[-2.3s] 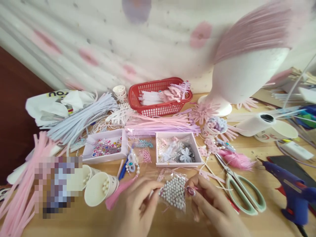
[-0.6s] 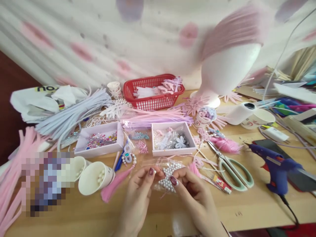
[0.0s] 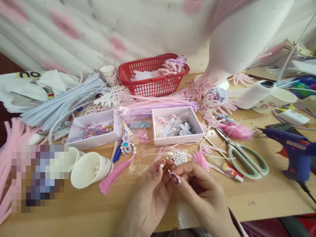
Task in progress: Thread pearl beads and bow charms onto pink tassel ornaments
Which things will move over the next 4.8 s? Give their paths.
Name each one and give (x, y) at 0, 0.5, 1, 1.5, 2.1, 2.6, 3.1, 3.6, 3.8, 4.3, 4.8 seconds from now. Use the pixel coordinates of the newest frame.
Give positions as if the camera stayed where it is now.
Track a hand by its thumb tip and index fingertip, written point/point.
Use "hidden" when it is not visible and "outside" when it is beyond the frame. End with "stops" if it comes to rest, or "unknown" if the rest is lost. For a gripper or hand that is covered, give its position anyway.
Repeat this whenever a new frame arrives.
pink tassel with beaded thread: (200, 161) (201, 161) (201, 160) (202, 161) (203, 161) (203, 161) (203, 162) (203, 161) (201, 163) (199, 164) (197, 166)
left hand: (165, 167)/(164, 162) (163, 164)/(163, 163) (166, 165)/(166, 162) (164, 165)/(167, 162) (170, 165)/(169, 162) (172, 167)/(172, 165) (171, 167)/(170, 164) (171, 169)/(172, 167) (174, 171)/(173, 168) (170, 176)/(171, 178) (161, 162)/(163, 168)

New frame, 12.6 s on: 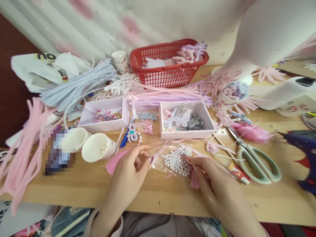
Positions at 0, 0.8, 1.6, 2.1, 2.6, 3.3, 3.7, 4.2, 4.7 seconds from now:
pink tassel with beaded thread: (195, 178) (195, 180) (196, 164) (190, 163) stops
left hand: (147, 157)/(149, 149) (160, 161)/(166, 162) (152, 161)/(153, 160) (152, 162)/(156, 162) (157, 165)/(157, 164) (162, 171)/(160, 169) (161, 169)/(158, 167) (161, 170)/(158, 169) (160, 171)/(157, 171)
right hand: (196, 167)/(187, 163) (196, 165)/(188, 163) (173, 170)/(165, 175) (162, 175)/(153, 180) (164, 176)/(154, 182) (160, 180)/(154, 184) (165, 177)/(155, 177) (164, 177)/(155, 174) (164, 175)/(156, 179)

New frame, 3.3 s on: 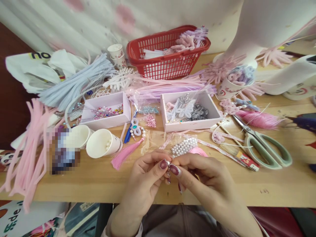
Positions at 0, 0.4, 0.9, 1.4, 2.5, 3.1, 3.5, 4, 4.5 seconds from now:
pink tassel with beaded thread: (198, 152) (199, 153) (199, 153) (199, 152) (178, 173) (185, 169) (193, 171) (164, 177) (187, 221)
left hand: (169, 161)/(167, 160) (168, 160)/(165, 158) (169, 161)/(165, 160) (167, 163)/(164, 162) (167, 133)/(164, 141) (146, 121)/(146, 125) (135, 104)/(130, 110) unknown
right hand: (168, 171)/(163, 176) (172, 167)/(163, 168) (172, 168)/(162, 166) (172, 166)/(164, 170) (179, 162)/(175, 165) (182, 173)/(171, 158) (185, 165)/(175, 162) (214, 160)/(200, 153) (213, 191)/(193, 178)

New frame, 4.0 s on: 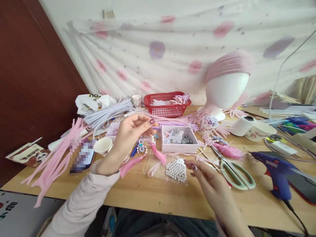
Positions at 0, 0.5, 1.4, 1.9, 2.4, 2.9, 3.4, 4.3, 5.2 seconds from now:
pink tassel with beaded thread: (159, 153) (167, 179) (169, 163) (167, 169) (182, 179) (182, 183) (181, 175) (179, 171) (179, 168)
pink tassel with lavender bow charm: (137, 157) (137, 157) (143, 148) (145, 146) (174, 162) (172, 175) (173, 166) (172, 158) (172, 161)
left hand: (156, 120)/(151, 123) (179, 155)/(182, 159) (140, 149)/(141, 144) (144, 148)/(142, 141) (173, 152)/(178, 153) (181, 161)/(182, 159) (177, 157)/(180, 159) (172, 154)/(177, 158) (168, 151)/(175, 154)
right hand: (191, 167)/(184, 165) (177, 160)/(172, 162) (185, 162)/(185, 163) (183, 163)/(183, 164) (189, 162)/(193, 163) (186, 157)/(185, 159) (180, 155)/(180, 153) (181, 152)/(179, 153) (171, 148)/(174, 151)

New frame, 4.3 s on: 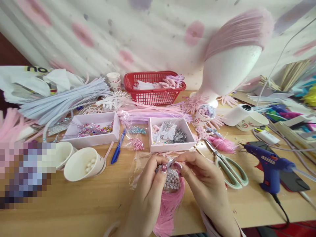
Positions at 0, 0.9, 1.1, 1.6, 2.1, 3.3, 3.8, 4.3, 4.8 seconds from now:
pink tassel with beaded thread: (177, 195) (182, 209) (178, 216) hidden hidden (166, 186) (167, 182) (163, 193) hidden
pink tassel with lavender bow charm: (167, 180) (175, 226) outside hidden hidden (178, 167) (175, 169) (180, 173) (182, 176)
left hand: (164, 164)/(171, 168) (161, 171)/(169, 165) (175, 193)/(163, 168) (199, 225)/(178, 178) (179, 232)/(170, 188) (174, 173)/(168, 163) (171, 173)/(176, 166) (173, 173)/(177, 172) (177, 173)/(177, 181)
right hand: (177, 161)/(175, 164) (170, 182)/(174, 186) (171, 177)/(176, 181) (163, 214)/outside (177, 202)/(171, 208) (186, 163)/(186, 165) (187, 164)/(184, 164) (187, 161)/(187, 161) (190, 161)/(188, 166)

